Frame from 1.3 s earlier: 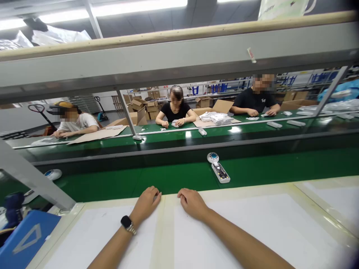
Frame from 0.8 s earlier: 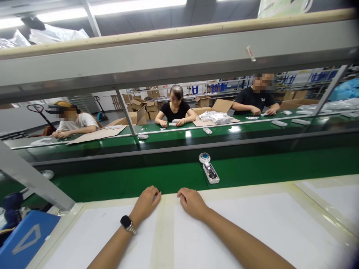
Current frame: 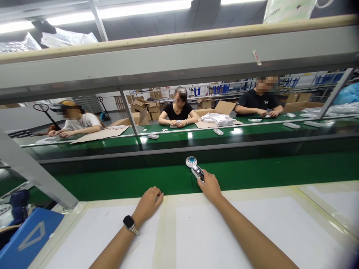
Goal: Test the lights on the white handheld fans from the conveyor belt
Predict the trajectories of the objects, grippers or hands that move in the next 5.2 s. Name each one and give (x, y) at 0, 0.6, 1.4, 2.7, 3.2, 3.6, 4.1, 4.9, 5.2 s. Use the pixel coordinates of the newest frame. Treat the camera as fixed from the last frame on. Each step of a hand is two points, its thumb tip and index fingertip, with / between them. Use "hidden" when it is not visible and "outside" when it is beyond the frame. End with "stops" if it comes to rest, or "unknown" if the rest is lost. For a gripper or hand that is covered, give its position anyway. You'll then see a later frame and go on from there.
white handheld fan: (196, 170) (170, 184) (155, 185) (158, 178) (161, 180) (159, 184) (161, 183) (165, 180) (167, 181)
left hand: (163, 193)/(161, 199) (160, 193)/(159, 179) (162, 193)/(163, 182) stops
right hand: (200, 179)/(203, 169) (177, 202)/(177, 188) (180, 192)/(174, 191) (177, 196)/(175, 201) (177, 196)/(175, 201) (178, 201)/(174, 202) (178, 201)/(175, 201) (178, 200)/(174, 201) (178, 198)/(175, 200)

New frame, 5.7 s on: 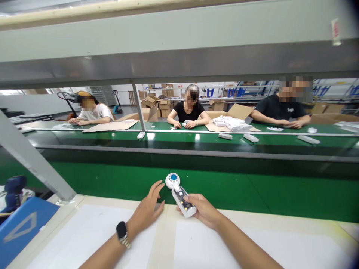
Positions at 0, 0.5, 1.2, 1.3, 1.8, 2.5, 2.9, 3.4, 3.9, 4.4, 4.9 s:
white handheld fan: (180, 195) (175, 190) (166, 187) (162, 189) (154, 189) (140, 186) (130, 187) (118, 187) (109, 184) (101, 182) (89, 182)
left hand: (163, 202)/(165, 185) (163, 201)/(167, 188) (162, 200)/(165, 192) (161, 200)/(165, 192) (158, 192)/(155, 186) (153, 191)/(148, 184) (147, 188)/(142, 186) (139, 184)/(131, 185) (129, 183)/(120, 183) (119, 183)/(105, 183) (112, 183)/(98, 181)
right hand: (185, 197)/(181, 200) (186, 196)/(184, 189) (186, 195)/(185, 190) (186, 197)/(184, 191) (184, 197)/(182, 195) (184, 199)/(182, 197) stops

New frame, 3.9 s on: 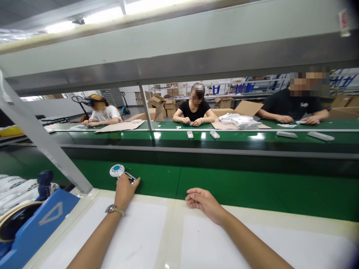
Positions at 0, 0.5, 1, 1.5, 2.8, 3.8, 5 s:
white handheld fan: (124, 176) (117, 175) (106, 174) (54, 172) stops
left hand: (138, 178)/(131, 178) (129, 178)/(117, 178) (124, 178)/(111, 177) (142, 182)/(141, 179) stops

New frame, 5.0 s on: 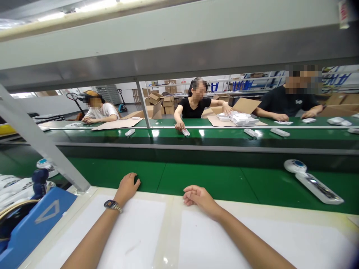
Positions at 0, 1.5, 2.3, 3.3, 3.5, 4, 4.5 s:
right hand: (187, 192)/(185, 192) (185, 194)/(185, 194) (184, 198)/(183, 196) stops

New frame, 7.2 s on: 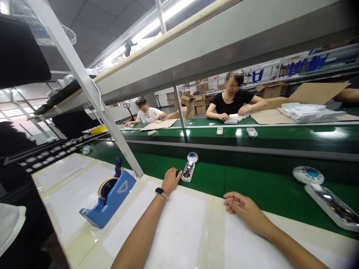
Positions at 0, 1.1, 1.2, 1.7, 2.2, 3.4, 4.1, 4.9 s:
white handheld fan: (190, 167) (178, 163) (178, 163) (203, 177) (202, 183) (206, 183) stops
white handheld fan: (325, 198) (275, 185) (270, 180) (249, 186) (245, 189) stops
left hand: (181, 172)/(180, 171) (178, 167)/(176, 164) (175, 165)/(177, 165) (205, 180)/(205, 176) (206, 186)/(206, 178) (211, 188)/(208, 180) stops
right hand: (229, 202)/(224, 199) (274, 181)/(284, 182) (266, 183)/(276, 187) (242, 186)/(242, 179) (245, 190)/(243, 179) stops

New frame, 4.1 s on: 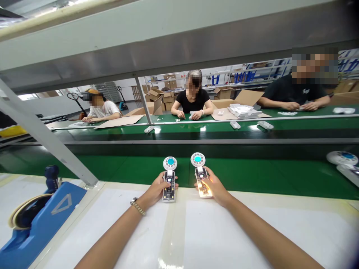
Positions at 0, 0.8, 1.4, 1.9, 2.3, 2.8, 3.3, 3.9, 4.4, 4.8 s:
white handheld fan: (169, 179) (170, 179) (170, 180) (170, 180) (171, 180) (170, 180) (170, 180) (171, 180) (157, 189) (149, 174)
white handheld fan: (201, 176) (201, 176) (201, 176) (201, 176) (201, 176) (201, 177) (201, 177) (201, 177) (222, 185) hidden
left hand: (173, 183)/(172, 175) (173, 183)/(172, 175) (173, 186)/(173, 175) (173, 186)/(173, 175) (173, 186)/(173, 175) (173, 187)/(173, 175) (173, 188)/(173, 175) (173, 187)/(173, 175) (152, 168)/(166, 179) (150, 167)/(150, 169)
right hand: (201, 177)/(202, 167) (201, 178)/(201, 167) (201, 177)/(201, 168) (201, 177)/(201, 168) (202, 179)/(201, 168) (200, 181)/(202, 167) (200, 181)/(202, 167) (199, 181)/(201, 167) (219, 169)/(213, 170) unknown

